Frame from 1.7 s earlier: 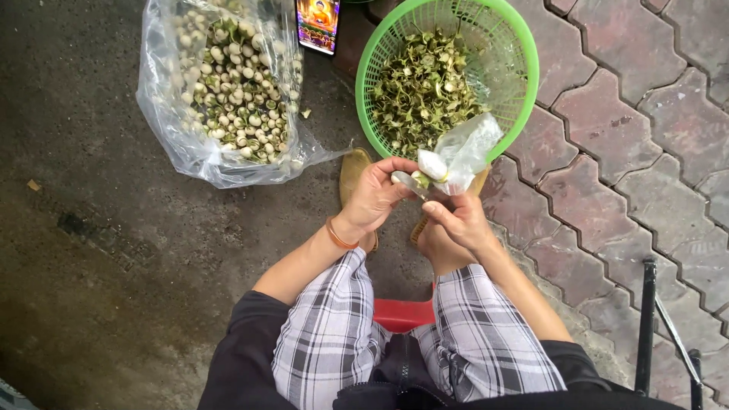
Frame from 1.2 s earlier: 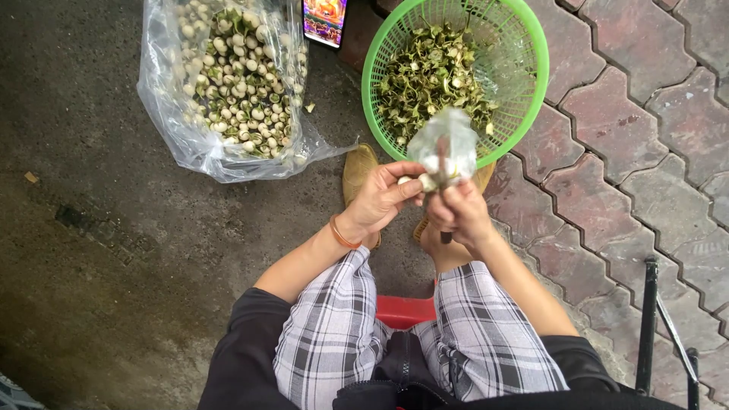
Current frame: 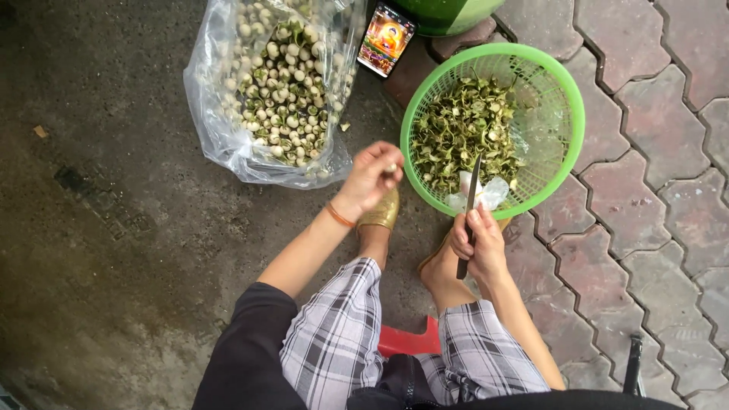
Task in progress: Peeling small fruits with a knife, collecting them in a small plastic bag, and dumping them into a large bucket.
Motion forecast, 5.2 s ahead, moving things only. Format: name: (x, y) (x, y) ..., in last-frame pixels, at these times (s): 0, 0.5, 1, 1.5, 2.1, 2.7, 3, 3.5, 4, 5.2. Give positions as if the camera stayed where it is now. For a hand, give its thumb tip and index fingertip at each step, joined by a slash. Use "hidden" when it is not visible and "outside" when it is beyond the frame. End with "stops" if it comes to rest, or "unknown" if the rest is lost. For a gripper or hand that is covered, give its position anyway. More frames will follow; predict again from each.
dark-handled knife: (469, 216) (470, 216) (475, 217) (470, 213) (457, 207) (460, 208) (464, 213) (477, 221) (474, 225) (483, 213)
small round white fruit: hidden hidden hidden (268, 85) (441, 166) (442, 192) (446, 199) (456, 198) (447, 200) (349, 145)
left hand: (397, 151)/(396, 150) (371, 77)/(361, 42) (308, 77)/(311, 65) (273, 84)/(269, 82) (438, 172)/(444, 159) (442, 194)/(445, 185) (450, 201)/(452, 191) (451, 200)/(457, 187) (442, 202)/(451, 188) (379, 141)/(371, 136)
right hand: (473, 212)/(472, 192) (471, 207)/(467, 204) (476, 202)/(474, 212) (470, 200)/(466, 192) (452, 187)/(442, 179) (452, 208)/(450, 203) (456, 210)/(455, 204) (480, 212)/(473, 220) (477, 218)/(470, 243) (490, 204)/(483, 218)

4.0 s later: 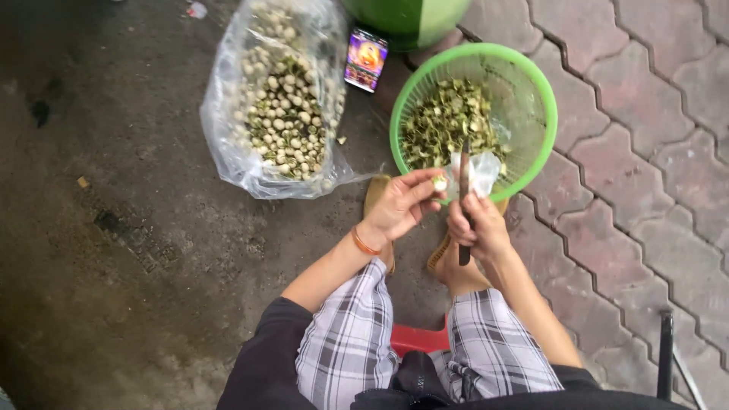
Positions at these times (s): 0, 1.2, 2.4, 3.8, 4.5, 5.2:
small round white fruit: (439, 183) (346, 151) hidden hidden hidden hidden
left hand: (434, 186)/(440, 172) (371, 143)/(364, 141) (301, 125)/(298, 117) (435, 181)/(434, 179) (446, 185)/(450, 180) (439, 175)/(444, 170)
right hand: (466, 193)/(464, 218) (480, 183)/(475, 197) (458, 180)/(453, 200) (446, 194)/(440, 187) (458, 188)/(456, 189) (459, 189)/(451, 185)

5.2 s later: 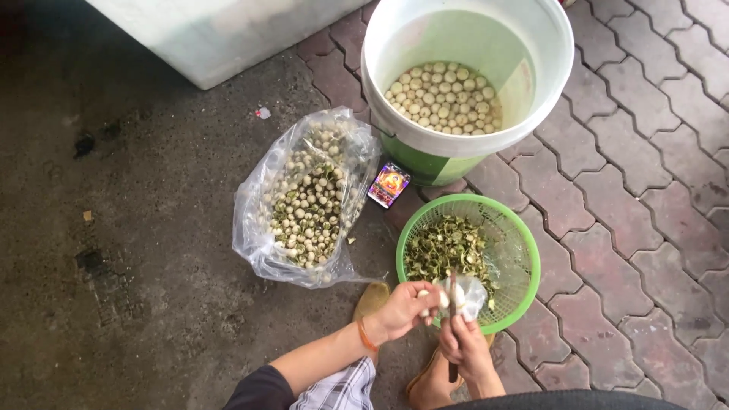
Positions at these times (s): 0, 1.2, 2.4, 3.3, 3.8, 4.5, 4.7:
dark-handled knife: (452, 326) (465, 332) (469, 340) (455, 317) (441, 320) (435, 324) (441, 320)
third handful of small white fruits: hidden hidden hidden hidden hidden (297, 242) (350, 264)
left hand: (440, 299)/(444, 296) (439, 314)/(446, 302) (439, 306)/(439, 279) (373, 242)/(373, 234) (296, 222)/(303, 216) (298, 226)/(301, 226) (350, 248)/(358, 242)
right hand: (454, 317)/(447, 311) (465, 325)/(457, 304) (477, 330)/(466, 317) (458, 307)/(452, 307) (441, 310)/(436, 292) (434, 306)/(431, 315) (440, 309)/(435, 324)

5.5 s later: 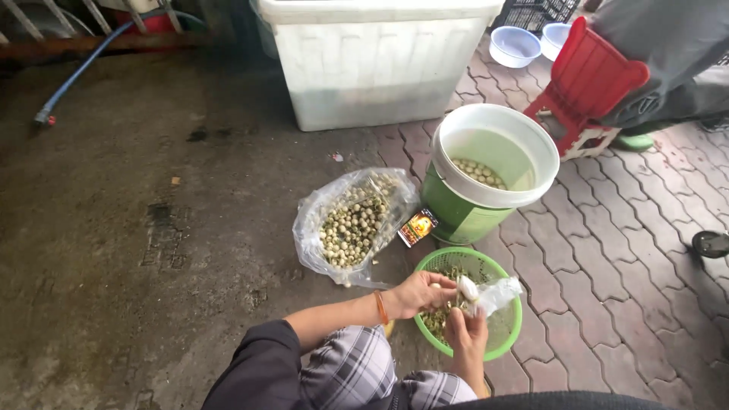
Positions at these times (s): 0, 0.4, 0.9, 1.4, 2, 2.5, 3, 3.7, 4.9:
dark-handled knife: (462, 312) (458, 315) (462, 327) (464, 337) (461, 335) (459, 336) (455, 331) (451, 312) (438, 333)
third handful of small white fruits: (439, 290) (438, 297) (442, 286) (443, 304) (446, 305) (446, 298) (436, 307) hidden hidden
left hand: (455, 292)/(457, 291) (454, 303)/(457, 301) (454, 287)/(452, 284) (454, 301)/(460, 299) (456, 309)/(459, 310) (455, 307)/(456, 302) (442, 301)/(449, 304) (357, 223)/(350, 223) (430, 309)/(429, 304)
right hand: (453, 311)/(462, 302) (454, 310)/(455, 306) (465, 314)/(466, 298) (465, 323)/(465, 339) (463, 329)/(456, 336) (463, 333)/(456, 353) (457, 327)/(449, 331) (456, 307)/(451, 303) (436, 323)/(433, 324)

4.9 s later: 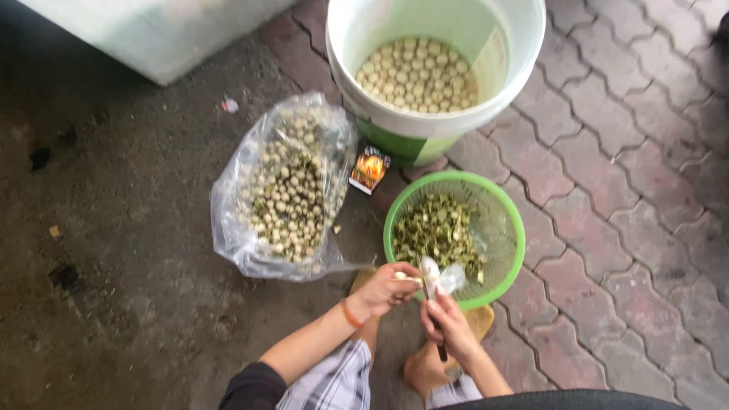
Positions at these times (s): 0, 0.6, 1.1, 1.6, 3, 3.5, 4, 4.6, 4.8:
dark-handled knife: (433, 313) (434, 304) (456, 307) (440, 310) (446, 308) (448, 310) (445, 310) (436, 305) (434, 306)
fourth handful of small white fruits: (404, 278) (405, 293) (418, 294) (412, 295) hidden hidden hidden hidden hidden
left hand: (417, 283)/(414, 276) (418, 291)/(414, 290) (427, 292)/(428, 283) (422, 288)/(426, 282) (363, 195)/(364, 154) (357, 196)/(360, 152) (279, 203)/(267, 180) (276, 216)/(275, 206) (275, 213)/(275, 209)
right hand: (428, 303)/(424, 302) (425, 307)/(427, 284) (462, 303)/(454, 320) (441, 308)/(436, 311) (447, 295)/(449, 305) (449, 297)/(441, 287) (446, 296)/(447, 305) (438, 292)/(439, 301) (436, 292)/(437, 300)

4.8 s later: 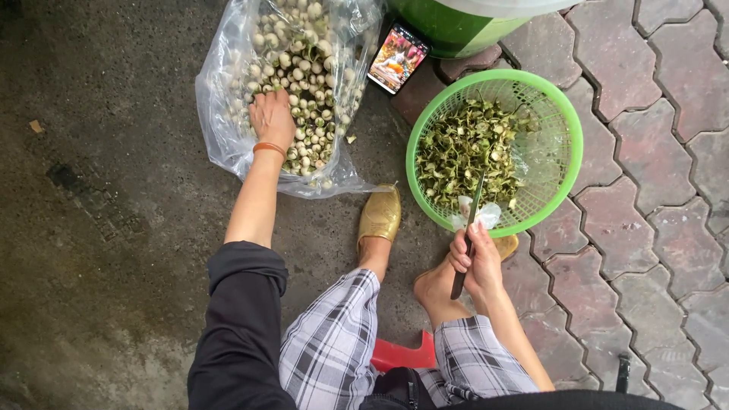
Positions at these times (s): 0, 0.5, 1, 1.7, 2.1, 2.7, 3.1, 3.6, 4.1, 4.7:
dark-handled knife: (468, 236) (476, 232) (469, 241) (497, 239) (490, 238) (485, 238) (482, 233) (480, 236) (479, 248) (480, 242)
small round white fruit: hidden (339, 133) (462, 213) (473, 223) (476, 218) hidden hidden hidden hidden hidden
fifth handful of small white fruits: hidden hidden hidden hidden hidden hidden hidden (328, 138) (458, 206) (459, 222)
left hand: (284, 110)/(283, 104) (341, 135)/(335, 123) (461, 214)/(462, 199) (471, 223)/(478, 213) (474, 226)/(482, 206) (304, 128)/(302, 118) (300, 131)/(291, 121) (329, 146)/(330, 128) (468, 216)/(469, 204) (472, 230)/(479, 218)
right hand: (473, 221)/(472, 230) (480, 220)/(478, 218) (460, 237)/(450, 257) (502, 237)/(496, 221) (491, 238)/(486, 226) (493, 226)/(486, 229) (488, 221)/(478, 239) (480, 223)/(473, 221) (474, 237)/(467, 220) (471, 240)/(475, 233)

